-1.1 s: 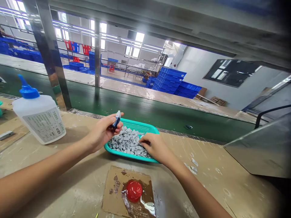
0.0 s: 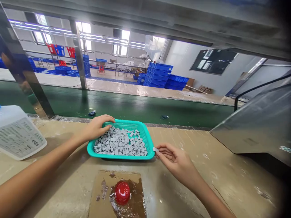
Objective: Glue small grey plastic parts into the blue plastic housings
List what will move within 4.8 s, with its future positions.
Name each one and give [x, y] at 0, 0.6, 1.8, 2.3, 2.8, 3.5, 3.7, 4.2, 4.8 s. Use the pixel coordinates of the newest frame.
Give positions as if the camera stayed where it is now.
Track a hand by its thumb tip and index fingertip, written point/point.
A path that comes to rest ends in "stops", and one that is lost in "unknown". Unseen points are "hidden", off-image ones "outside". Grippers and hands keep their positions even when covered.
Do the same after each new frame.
blue plastic housing with grey tip: [165, 117] [165, 117] [165, 117] [165, 117] [137, 113] [113, 150] [112, 152] [116, 159] [115, 157]
small grey plastic part: [156, 150] [154, 154] [122, 186] [130, 185] [138, 187] [135, 151] [132, 146] [125, 156] [122, 158]
left hand: [112, 127]/[117, 125] [111, 126]/[114, 125] [108, 126]/[113, 126] [122, 112]/[127, 105] [138, 111]/[137, 110] [124, 157]/[124, 144] [124, 161]/[122, 147] [125, 166]/[124, 154] [125, 165]/[127, 153]
right hand: [155, 151]/[155, 151] [157, 155]/[154, 154] [130, 185]/[122, 191] [138, 184]/[128, 182] [146, 188]/[140, 190] [140, 156]/[139, 153] [135, 148]/[136, 145] [129, 159]/[128, 160] [132, 168]/[120, 168]

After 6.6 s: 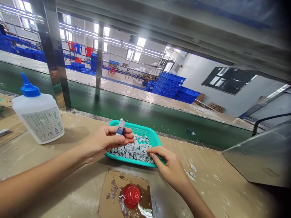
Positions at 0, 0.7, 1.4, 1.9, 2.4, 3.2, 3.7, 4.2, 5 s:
blue plastic housing with grey tip: [121, 128] [115, 118] [112, 110] [99, 108] [82, 105] stops
blue plastic housing with grey tip: [191, 132] [191, 132] [191, 132] [191, 132] [184, 130] [171, 126] [142, 123] [140, 128] [150, 129]
small grey plastic part: hidden hidden hidden [148, 141] [182, 167] [169, 170] [138, 190] [135, 188] [138, 189]
left hand: [129, 141]/[131, 133] [116, 122]/[115, 118] [111, 113]/[108, 103] [110, 110]/[108, 102] unknown
right hand: [151, 153]/[145, 153] [148, 147]/[139, 148] [142, 151]/[137, 149] [151, 141]/[153, 144] [186, 170]/[177, 168] [171, 174]/[166, 171] [142, 187]/[135, 189] [139, 184]/[134, 192] [141, 186]/[136, 190]

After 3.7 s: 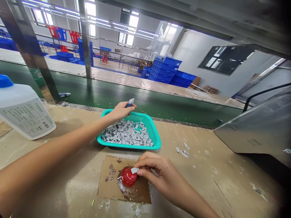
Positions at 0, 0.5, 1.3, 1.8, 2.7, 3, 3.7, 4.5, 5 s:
blue plastic housing with grey tip: [130, 104] [130, 110] [141, 109] [143, 127] [139, 108] [138, 105] [137, 110] [109, 96] [101, 95]
small grey plastic part: [135, 170] [131, 169] [135, 170] [154, 127] hidden hidden hidden hidden hidden
left hand: [134, 107]/[136, 107] [138, 114]/[142, 109] [144, 117]/[144, 113] [146, 136]/[139, 129] [143, 115]/[142, 110] [138, 113]/[137, 111] [135, 113]/[140, 115] [105, 102]/[103, 96] [99, 103]/[95, 92]
right hand: [138, 168]/[132, 170] [135, 165]/[131, 173] [137, 166]/[132, 170] [158, 127]/[153, 126] [165, 136]/[161, 123] [187, 140]/[187, 126] [161, 132]/[167, 131] [146, 138]/[138, 140] [149, 135]/[138, 129]

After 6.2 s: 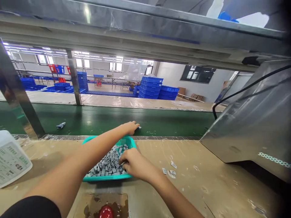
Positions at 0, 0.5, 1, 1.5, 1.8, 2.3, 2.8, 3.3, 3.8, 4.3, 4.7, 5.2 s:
blue plastic housing with grey tip: [138, 127] [125, 121] [75, 163] [55, 173] [49, 174] [42, 168] [65, 157] [75, 156] [65, 155] [84, 165] [89, 167] [76, 155]
small grey plastic part: hidden [126, 155] [115, 158] [108, 169] [102, 176] [99, 207] [99, 205] [99, 205] [105, 187] [115, 159] [106, 164] [101, 154]
left hand: [142, 127]/[143, 126] [130, 122]/[130, 121] [111, 157]/[113, 155] [108, 164]/[104, 168] [105, 163]/[103, 168] [95, 145]/[96, 148] [97, 149]/[102, 142] [100, 150]/[105, 147] [98, 150]/[102, 145] [105, 171]/[108, 166] [106, 176]/[103, 172] [102, 159]/[106, 152]
right hand: [128, 166]/[119, 168] [128, 155]/[124, 154] [112, 161]/[116, 157] [112, 173]/[106, 173] [110, 179]/[102, 181] [107, 206]/[99, 213] [106, 202]/[97, 210] [107, 202]/[98, 211] [109, 189]/[106, 190] [115, 163]/[116, 158] [111, 166]/[106, 167] [108, 175]/[99, 159]

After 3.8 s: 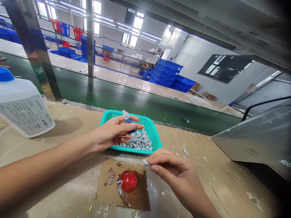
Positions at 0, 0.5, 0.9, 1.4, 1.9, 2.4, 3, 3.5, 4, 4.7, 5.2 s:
blue plastic housing with grey tip: [129, 123] [140, 138] [140, 141] [137, 126] [129, 121] [132, 120] [110, 108] [97, 100] stops
blue plastic housing with grey tip: [185, 120] [185, 120] [185, 120] [185, 120] [185, 120] [185, 120] [185, 120] [193, 111] hidden hidden hidden
small grey plastic part: [146, 162] [158, 138] [146, 141] [144, 130] hidden hidden hidden hidden hidden hidden hidden
small grey plastic part: hidden hidden hidden hidden hidden hidden [185, 157] [195, 163] [171, 165] [147, 190] [146, 189]
left hand: [138, 125]/[139, 121] [147, 148]/[145, 143] [145, 152]/[138, 147] [149, 136]/[149, 129] [131, 118]/[138, 119] [133, 117]/[141, 117] [113, 100]/[111, 89] [153, 117]/[152, 114] [144, 105]/[144, 99] [131, 112]/[129, 103] [133, 114]/[135, 109]
right hand: [151, 164]/[149, 165] [160, 142]/[159, 138] [151, 144]/[147, 144] [148, 152]/[147, 135] [155, 146]/[147, 138] [144, 138]/[141, 140] [185, 157]/[185, 156] [194, 162]/[185, 157] [172, 170]/[167, 162] [154, 191]/[148, 195] [156, 190]/[147, 195]

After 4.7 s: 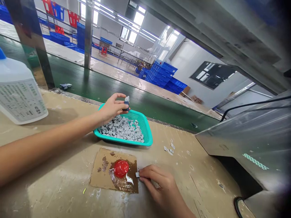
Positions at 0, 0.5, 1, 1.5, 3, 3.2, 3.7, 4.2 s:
blue plastic housing with grey tip: [126, 104] [129, 106] [136, 107] [148, 122] [167, 87] [131, 84] [106, 92] [102, 91]
small grey plastic part: [137, 174] [137, 174] [141, 170] [151, 128] hidden hidden hidden hidden
left hand: [128, 106]/[126, 97] [129, 107]/[131, 103] [135, 113]/[138, 110] [144, 131]/[143, 128] [132, 109]/[135, 106] [117, 99]/[118, 95] [99, 97]/[100, 89] [97, 94]/[98, 85]
right hand: [143, 175]/[138, 179] [145, 175]/[137, 179] [147, 175]/[140, 178] [154, 131]/[151, 129] [139, 131]/[133, 132] [139, 132]/[136, 132] [144, 129]/[142, 129] [148, 124]/[149, 125]

